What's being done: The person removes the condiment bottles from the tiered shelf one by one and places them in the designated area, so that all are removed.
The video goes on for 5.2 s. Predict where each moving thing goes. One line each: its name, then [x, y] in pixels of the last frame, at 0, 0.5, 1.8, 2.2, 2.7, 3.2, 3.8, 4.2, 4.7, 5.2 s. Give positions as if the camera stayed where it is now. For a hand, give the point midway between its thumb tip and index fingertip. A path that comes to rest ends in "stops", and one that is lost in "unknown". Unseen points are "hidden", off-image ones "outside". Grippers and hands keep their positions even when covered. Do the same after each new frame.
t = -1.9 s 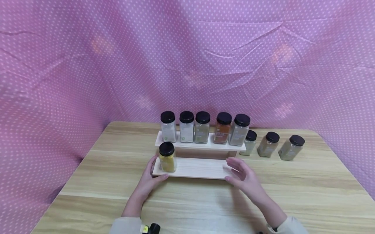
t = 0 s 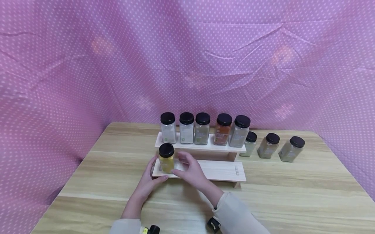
yellow spice jar with black lid: [167, 159] [167, 158] [176, 162] [186, 165] [202, 170] [219, 173] [243, 175] [256, 173] [265, 168] [261, 165]
right hand: [172, 162] [166, 159] [173, 161] [183, 165] [199, 171] [217, 173] [241, 176] [254, 173] [262, 168] [259, 164]

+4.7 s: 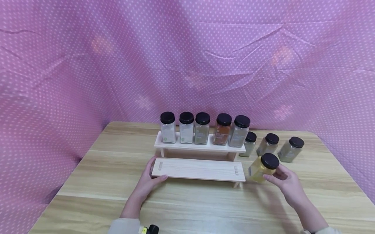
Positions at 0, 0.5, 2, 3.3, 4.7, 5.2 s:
yellow spice jar with black lid: [264, 168] [260, 164] [253, 161] stops
right hand: [261, 168] [258, 164] [254, 160] [263, 149] [237, 132] [234, 132]

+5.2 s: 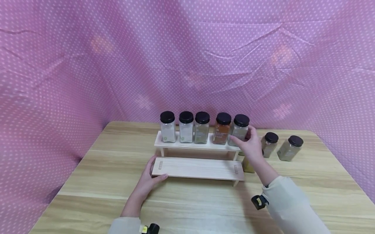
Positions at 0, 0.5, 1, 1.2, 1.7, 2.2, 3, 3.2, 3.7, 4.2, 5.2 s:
grey-beige spice jar with black lid: [238, 130] [238, 131] [239, 132] [240, 133] [245, 139] [255, 155] [275, 175] [278, 174] [280, 169] [277, 165] [275, 162]
right hand: [234, 131] [234, 131] [235, 132] [235, 134] [239, 140] [249, 154] [269, 174] [272, 174] [274, 169] [271, 165] [270, 162]

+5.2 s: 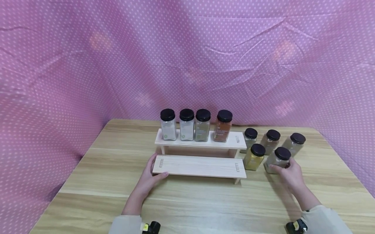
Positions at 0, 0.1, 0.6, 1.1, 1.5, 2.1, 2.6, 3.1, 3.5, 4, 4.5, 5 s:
red spice jar with black lid: [223, 126] [223, 126] [223, 126] [223, 126] [223, 126] [223, 126] [223, 126] [223, 126] [223, 126] [223, 126] [225, 129] [227, 132]
right hand: [271, 160] [271, 160] [273, 158] [278, 153] [281, 146] [267, 137] [241, 133] [225, 130] [220, 127] [218, 128] [219, 130] [222, 134]

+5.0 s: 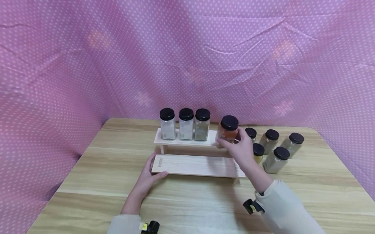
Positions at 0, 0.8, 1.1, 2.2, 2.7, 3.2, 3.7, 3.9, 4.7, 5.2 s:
red spice jar with black lid: [227, 132] [241, 149] [249, 159] [281, 181] [295, 181] [302, 177] [302, 171] [300, 167] [299, 164] [299, 164]
right hand: [221, 134] [234, 151] [243, 160] [276, 182] [289, 181] [297, 178] [297, 172] [295, 169] [293, 166] [292, 166]

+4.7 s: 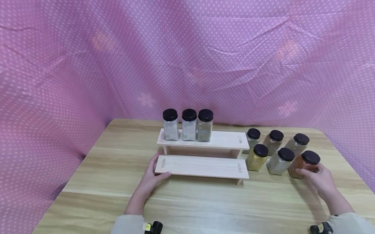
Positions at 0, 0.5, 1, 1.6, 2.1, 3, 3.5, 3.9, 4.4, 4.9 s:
right hand: [298, 167] [297, 168] [298, 169] [302, 164] [313, 155] [291, 133] [265, 125] [247, 124] [228, 126] [212, 126]

